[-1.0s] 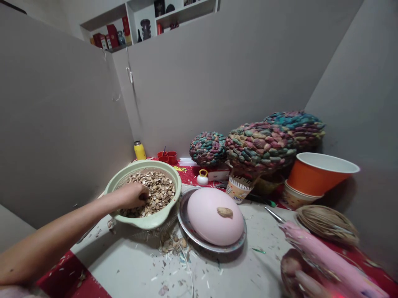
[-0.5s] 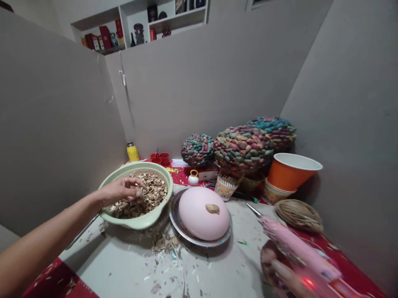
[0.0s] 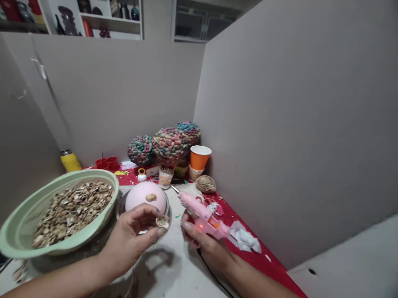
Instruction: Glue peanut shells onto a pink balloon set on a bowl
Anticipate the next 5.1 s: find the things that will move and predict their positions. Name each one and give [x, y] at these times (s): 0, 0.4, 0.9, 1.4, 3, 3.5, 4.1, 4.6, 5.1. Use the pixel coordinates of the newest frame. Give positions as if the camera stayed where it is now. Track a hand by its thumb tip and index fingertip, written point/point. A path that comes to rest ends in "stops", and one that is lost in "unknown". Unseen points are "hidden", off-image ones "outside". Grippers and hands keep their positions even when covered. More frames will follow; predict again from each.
pink hot glue gun: hidden [203, 213] [200, 214] [206, 211] [206, 207] [207, 207] [210, 210] [214, 230] [207, 231]
peanut shell: [162, 223] [179, 221] [179, 224] [183, 219] hidden hidden [156, 205] [162, 200] [162, 200]
left hand: [164, 229]/[161, 220] [180, 227]/[177, 217] [177, 219]/[168, 216] [166, 216]/[161, 213] unknown

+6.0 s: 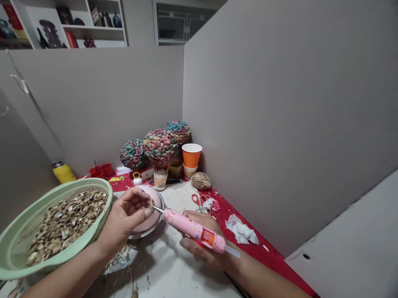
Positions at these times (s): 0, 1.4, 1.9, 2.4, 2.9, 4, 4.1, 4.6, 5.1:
pink hot glue gun: [193, 230] [193, 228] [193, 228] [193, 228] [193, 228] [192, 232] [192, 232] [191, 231] [185, 211]
peanut shell: [151, 205] [153, 206] [151, 203] [149, 202] [148, 201] [149, 202] [150, 202] [146, 200] [108, 192]
left hand: [152, 208]/[147, 199] [151, 210]/[145, 199] [150, 208]/[142, 197] [148, 206]/[139, 194] [146, 206]/[137, 194] [148, 207]/[140, 194] [149, 207]/[141, 195] [145, 203]/[137, 191] [101, 199]/[89, 186]
right hand: [181, 242]/[195, 241] [180, 235]/[194, 238] [180, 234]/[193, 238] [179, 234]/[193, 239] [179, 235]/[194, 240] [176, 239]/[195, 243] [176, 239]/[195, 243] [175, 234]/[193, 241] [183, 216]/[193, 217]

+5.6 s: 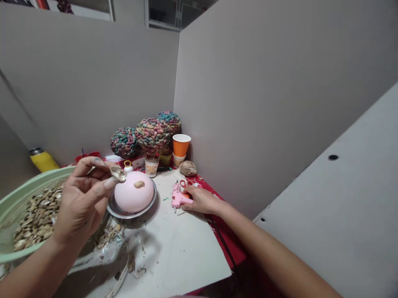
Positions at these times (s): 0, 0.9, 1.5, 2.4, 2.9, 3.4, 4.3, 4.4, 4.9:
peanut shell: [118, 174] [122, 175] [134, 184] [136, 187] stops
left hand: [115, 178]/[102, 167] [124, 178]/[122, 171] [135, 182]/[137, 183] [138, 183]/[137, 187] [139, 185]/[141, 189] [124, 182]/[128, 168] [133, 191]/[129, 177] [134, 192]/[130, 178] [134, 192]/[132, 180]
right hand: [183, 207]/[185, 198] [142, 205]/[130, 170] [141, 207]/[128, 175] [140, 207]/[128, 175] [140, 207]/[129, 175] [140, 206]/[130, 168] [139, 186]/[135, 189] stops

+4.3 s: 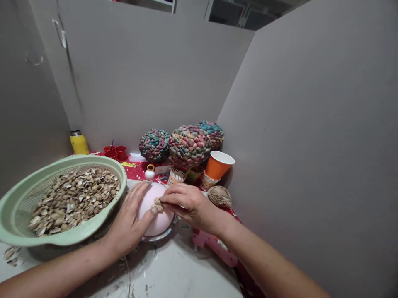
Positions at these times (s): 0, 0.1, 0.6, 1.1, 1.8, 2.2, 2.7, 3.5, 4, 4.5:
pink hot glue gun: [211, 245] [211, 245] [211, 245] [211, 245] [211, 245] [211, 245] [211, 245] [211, 245] [212, 241] [254, 237]
left hand: [154, 206]/[152, 186] [154, 207]/[152, 187] [155, 207]/[154, 189] [156, 207]/[155, 189] [157, 210]/[155, 190] [153, 205]/[153, 188] [147, 201]/[151, 186] outside outside [160, 262]/[174, 257]
right hand: [164, 206]/[158, 206] [163, 206]/[158, 207] [162, 205]/[157, 209] [167, 205]/[158, 206] [161, 204]/[158, 207] [172, 198]/[160, 190] [161, 214]/[156, 185] [210, 225]/[209, 222] [212, 241]/[211, 224] [232, 230]/[222, 228]

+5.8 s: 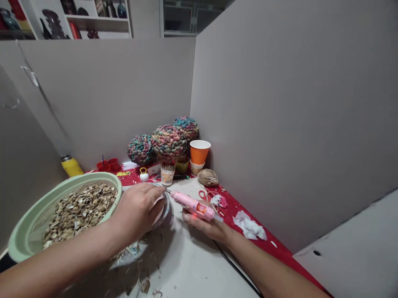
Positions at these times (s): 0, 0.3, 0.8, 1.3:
pink hot glue gun: [194, 207] [198, 215] [211, 191] hidden
left hand: [162, 198]/[166, 195] [170, 199]/[173, 204] [156, 243]/[150, 259] [133, 255]/[133, 267]
right hand: [184, 216]/[196, 221] [184, 224]/[198, 225] [194, 196]/[195, 205] unknown

